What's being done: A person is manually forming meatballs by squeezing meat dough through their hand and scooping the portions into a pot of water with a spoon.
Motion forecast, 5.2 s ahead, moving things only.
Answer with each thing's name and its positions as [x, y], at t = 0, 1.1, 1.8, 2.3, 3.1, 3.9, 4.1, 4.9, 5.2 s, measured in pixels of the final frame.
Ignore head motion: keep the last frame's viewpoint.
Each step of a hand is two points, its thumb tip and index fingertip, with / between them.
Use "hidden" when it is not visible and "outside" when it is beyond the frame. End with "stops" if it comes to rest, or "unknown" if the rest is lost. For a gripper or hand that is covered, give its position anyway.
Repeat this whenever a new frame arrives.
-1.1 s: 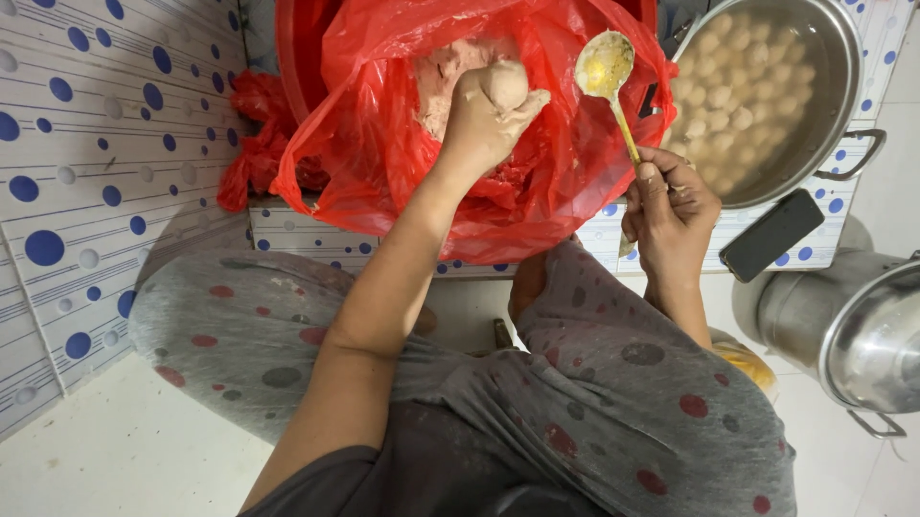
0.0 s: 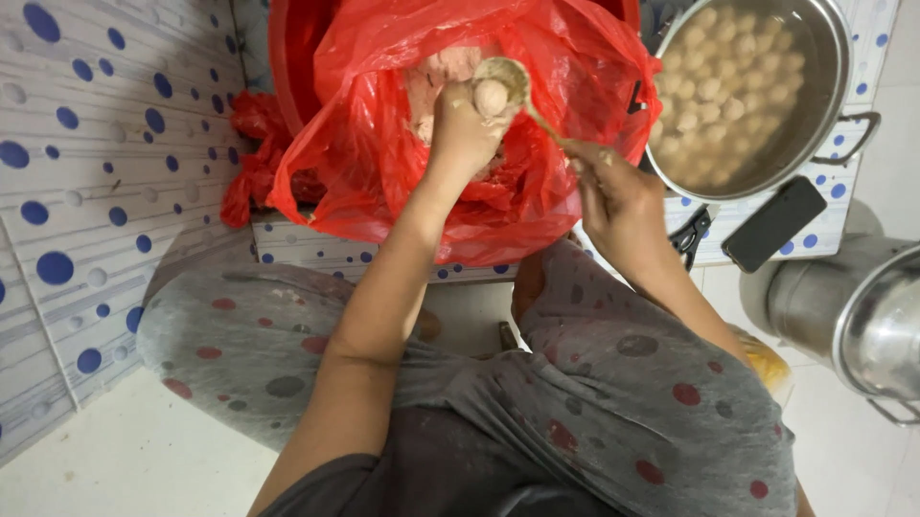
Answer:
gold metal spoon: [526, 106] [764, 173] [797, 178] [839, 209] [879, 215] [627, 114] [623, 117] [629, 118] [630, 114]
handful of pink meat dough: hidden hidden hidden [435, 141] [478, 162] [478, 130] [490, 141] [490, 136] [484, 125]
left hand: [509, 110]/[506, 110] [487, 114]/[472, 117] [495, 174]/[480, 168] [465, 195]/[456, 143] [494, 168]/[492, 163] [485, 81]/[480, 85] [494, 90]/[509, 89] [518, 103]/[506, 87] [488, 75]/[494, 77]
right hand: [583, 164]/[571, 146] [752, 227]/[754, 209] [776, 232]/[770, 224] [805, 246]/[795, 242] [826, 252]/[810, 249] [636, 179]/[625, 173] [636, 185]/[624, 182] stops

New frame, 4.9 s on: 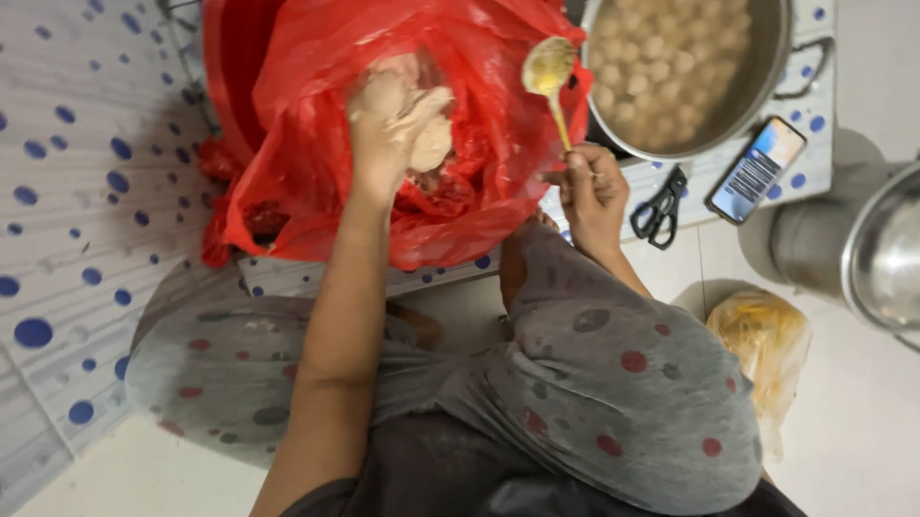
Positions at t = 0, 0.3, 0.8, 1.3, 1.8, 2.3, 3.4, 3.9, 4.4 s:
gold metal spoon: [553, 93] [553, 90] [554, 90] [553, 90] [552, 93] [553, 93] [473, 57] [441, 95] [556, 110]
raw meatball: hidden hidden hidden hidden hidden [416, 89] [407, 93] [416, 95] [535, 87]
handful of pink meat dough: [423, 136] [415, 127] [413, 103] [401, 93] [397, 90] [411, 114] [403, 106] [412, 116] hidden
left hand: [443, 99]/[427, 86] [406, 78]/[415, 79] [446, 99]/[417, 80] [445, 96]/[424, 87] [437, 84]/[426, 89] [459, 103]/[435, 91] [458, 99]/[434, 69] [460, 100]/[444, 106] [394, 111]/[412, 120]
right hand: [578, 158]/[566, 158] [576, 158]/[566, 158] [578, 157]/[566, 158] [575, 158]/[565, 160] [574, 159]/[564, 161] [575, 159]/[566, 161] [549, 121]/[537, 111] [510, 139]/[501, 134] [601, 157]/[598, 160]

